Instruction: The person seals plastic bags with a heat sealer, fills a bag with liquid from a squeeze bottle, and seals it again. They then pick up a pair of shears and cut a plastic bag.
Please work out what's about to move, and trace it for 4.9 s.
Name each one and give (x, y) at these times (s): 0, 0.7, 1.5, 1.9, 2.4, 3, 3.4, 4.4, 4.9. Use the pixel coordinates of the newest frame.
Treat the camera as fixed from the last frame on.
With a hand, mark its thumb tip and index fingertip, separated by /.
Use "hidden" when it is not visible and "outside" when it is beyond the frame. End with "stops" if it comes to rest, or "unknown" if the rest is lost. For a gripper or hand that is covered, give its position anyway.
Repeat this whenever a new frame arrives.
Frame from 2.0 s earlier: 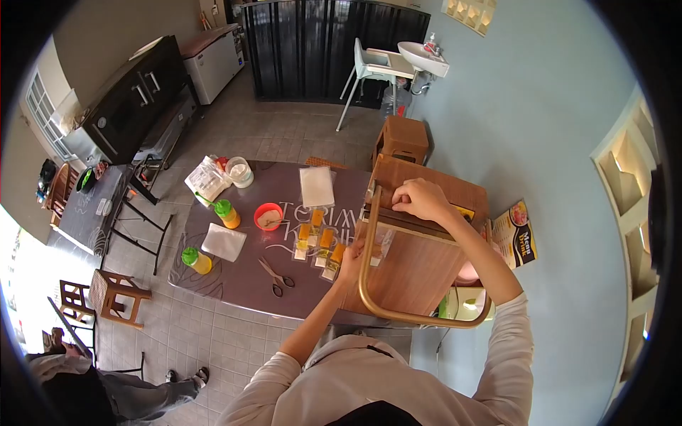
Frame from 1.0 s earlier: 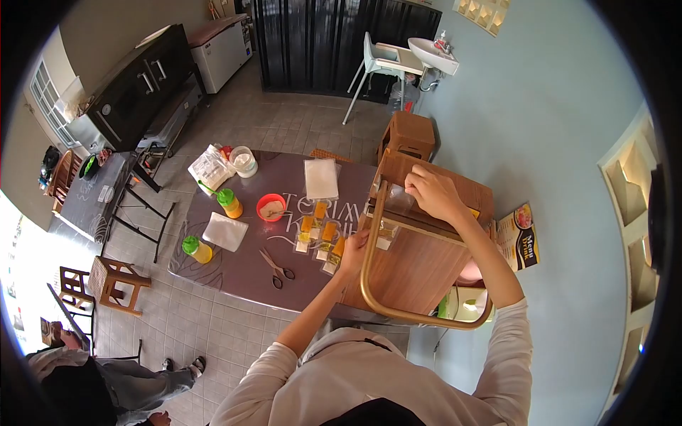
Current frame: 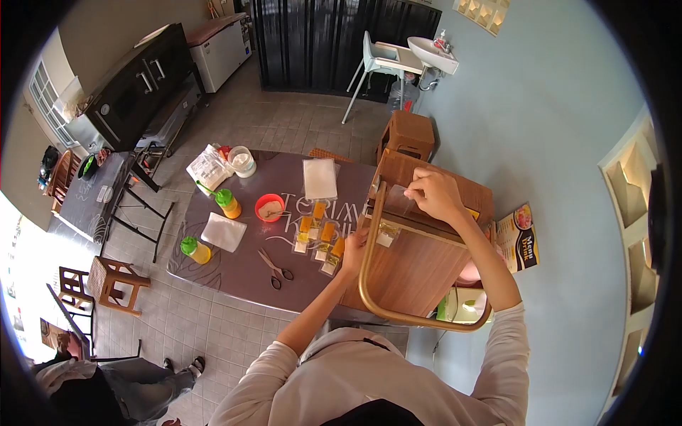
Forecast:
small clear plastic bag: (391, 215) (393, 215) (392, 213) (391, 215) (392, 222) (388, 233) (386, 235) (393, 215) (394, 211)
heat sealer's gold lever handle: (401, 316) (401, 316) (401, 316) (401, 316) (418, 294) (405, 314) (399, 317) stops
left hand: (379, 230)/(372, 245) (381, 230)/(378, 241) (380, 232)/(378, 241) (379, 236)/(379, 236) (373, 238)/(378, 233) (373, 246)/(375, 240) (376, 243)/(376, 242) (378, 233)/(376, 235) (381, 231)/(377, 240)
right hand: (409, 193)/(416, 196) (410, 190)/(417, 193) (406, 192)/(411, 193) (406, 204)/(410, 198) (437, 329)/(448, 308) (421, 337)/(431, 319) (413, 340)/(420, 318) (408, 193)/(413, 195) (408, 186)/(414, 189)

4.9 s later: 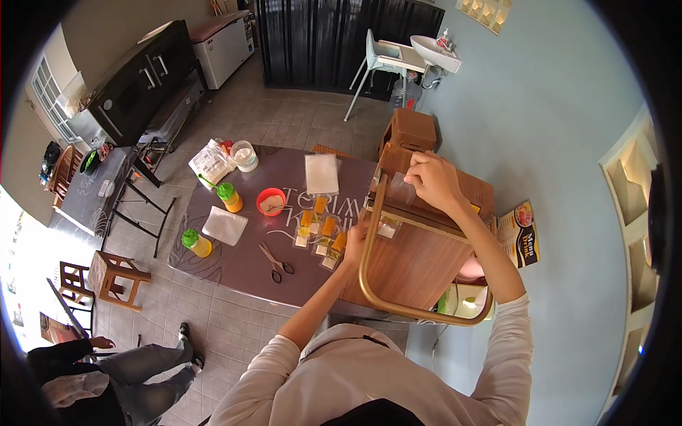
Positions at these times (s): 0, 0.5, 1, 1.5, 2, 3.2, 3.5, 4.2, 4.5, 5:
left hand: (382, 223)/(378, 233) (382, 221)/(377, 232) (381, 222)/(379, 231) (382, 222)/(380, 230) (378, 227)/(379, 225) (378, 237)/(379, 226) (378, 233)/(379, 228) (381, 233)/(382, 224) (382, 222)/(385, 223) (382, 225)/(385, 224)
right hand: (409, 179)/(414, 181) (409, 178)/(415, 180) (415, 194)/(420, 186) (397, 323)/(411, 314) (398, 323)/(412, 321) (399, 327)/(417, 326) (399, 327)/(416, 325) (400, 327)/(421, 324) (399, 326)/(420, 323) (410, 319)/(429, 316)

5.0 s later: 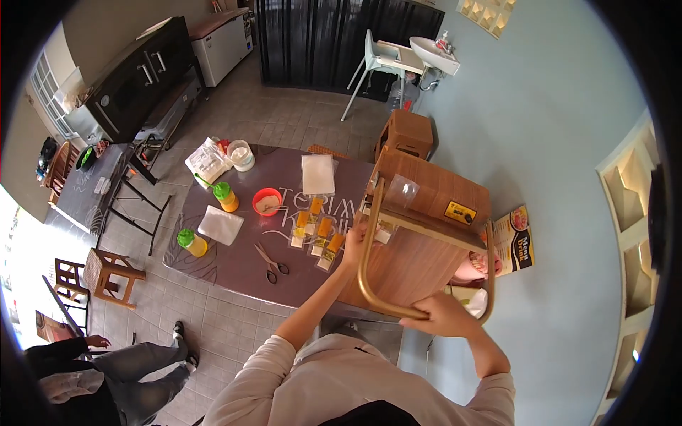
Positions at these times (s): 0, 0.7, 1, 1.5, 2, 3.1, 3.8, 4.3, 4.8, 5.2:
heat sealer's gold lever handle: (399, 310) (431, 263) (404, 306) (395, 311) (395, 312) (430, 267) (393, 313) stops
right hand: (406, 322)/(424, 319) (450, 278)/(463, 276) (414, 316)/(429, 309) (405, 319)/(417, 313) (404, 320)/(416, 312) (449, 284)/(462, 272) (400, 327)/(414, 312) (396, 325)/(411, 318) (396, 324)/(415, 325) (399, 326)/(412, 325)

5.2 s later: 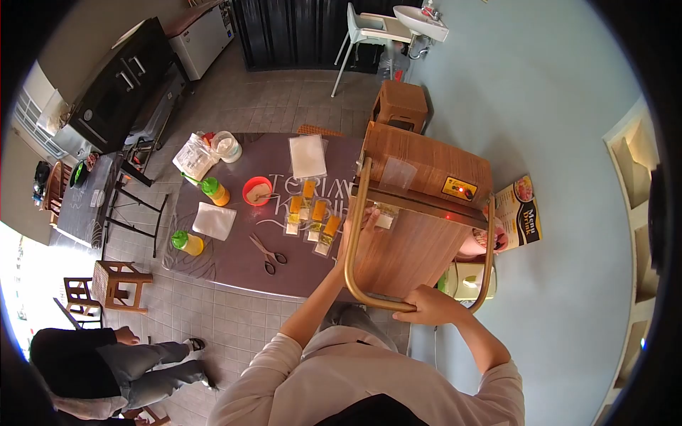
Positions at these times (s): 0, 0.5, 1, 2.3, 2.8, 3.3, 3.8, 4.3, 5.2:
small clear plastic bag: (393, 187) (394, 187) (393, 187) (280, 233) (280, 297) (207, 294) (173, 267) (175, 247) (194, 211)
heat sealer's gold lever handle: (389, 305) (389, 304) (387, 303) (392, 305) (403, 308) stops
left hand: (375, 211)/(375, 212) (376, 211)/(375, 212) (376, 210)/(376, 211) (273, 251)/(279, 248) (256, 315)/(262, 309) (195, 307)/(200, 299) (162, 278)/(158, 254) (177, 248)/(179, 246) (199, 216)/(198, 213)
right hand: (398, 317)/(412, 315) (399, 319)/(407, 314) (399, 318)/(407, 313) (397, 319)/(408, 306) (298, 304)/(294, 285) (214, 286)/(217, 284) (177, 271)/(181, 268) (174, 249)/(177, 243) (194, 207)/(192, 196)

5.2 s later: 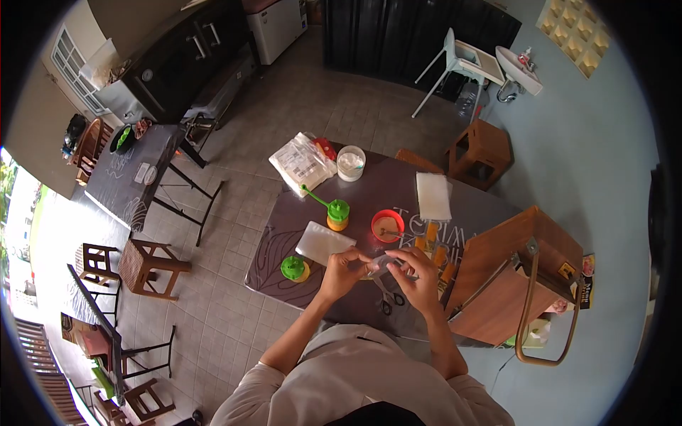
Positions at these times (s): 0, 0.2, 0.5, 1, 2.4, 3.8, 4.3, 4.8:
small clear plastic bag: (378, 265) (363, 267) (337, 263) (301, 254) (244, 145) (245, 91) (245, 93) (296, 179)
orange sauce squeeze bottle with green cap: (338, 215) (338, 215) (338, 215) (338, 215) (346, 228) (348, 252) (347, 254) (381, 221)
left hand: (374, 267)/(372, 263) (360, 267)/(358, 265) (337, 267)/(330, 262) (299, 257)/(303, 248) (233, 139)/(238, 134) (235, 82)/(242, 78) (235, 85)/(241, 79) (296, 181)/(299, 176)
right hand: (391, 266)/(392, 252) (376, 264)/(374, 252) (349, 260)/(346, 250) (309, 254)/(310, 249) (334, 229)/(348, 220) (335, 258)/(349, 244) (334, 258)/(348, 245) (361, 221)/(383, 205)

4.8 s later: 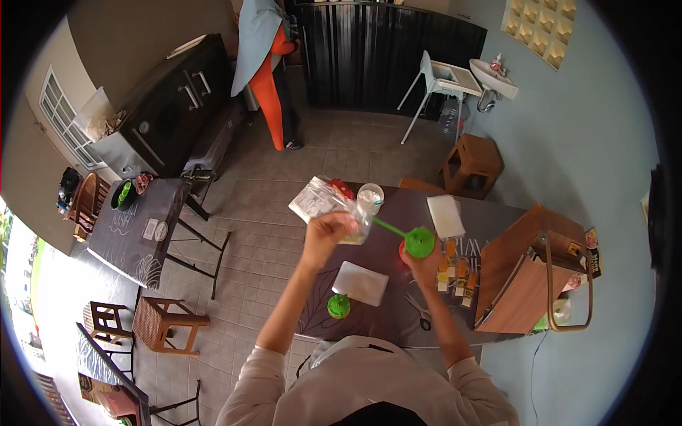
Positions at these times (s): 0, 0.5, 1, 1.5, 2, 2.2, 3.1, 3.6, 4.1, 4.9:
small clear plastic bag: (353, 222) (393, 242) (396, 249) (401, 246) (402, 248) (401, 249) (399, 249) (399, 251) (399, 252) (352, 232)
orange sauce squeeze bottle with green cap: (420, 246) (427, 212) (444, 191) (449, 185) (454, 187) (454, 187) (453, 190) (452, 193) (453, 196) (382, 250)
left hand: (353, 224)/(354, 219) (389, 243)/(390, 237) (398, 237)/(405, 236) (404, 228)/(412, 234) (405, 228)/(415, 232) (404, 229)/(415, 232) (406, 232)/(414, 234) (405, 233)/(413, 236) (405, 233)/(414, 235) (339, 222)/(351, 216)
right hand: (403, 250)/(419, 233) (429, 215)/(432, 190) (441, 197)/(433, 182) (445, 186)/(438, 175) (449, 189)/(440, 178) (450, 189)/(440, 179) (446, 193)/(439, 185) (446, 197)/(439, 188) (447, 199)/(442, 186) (369, 252)/(383, 240)

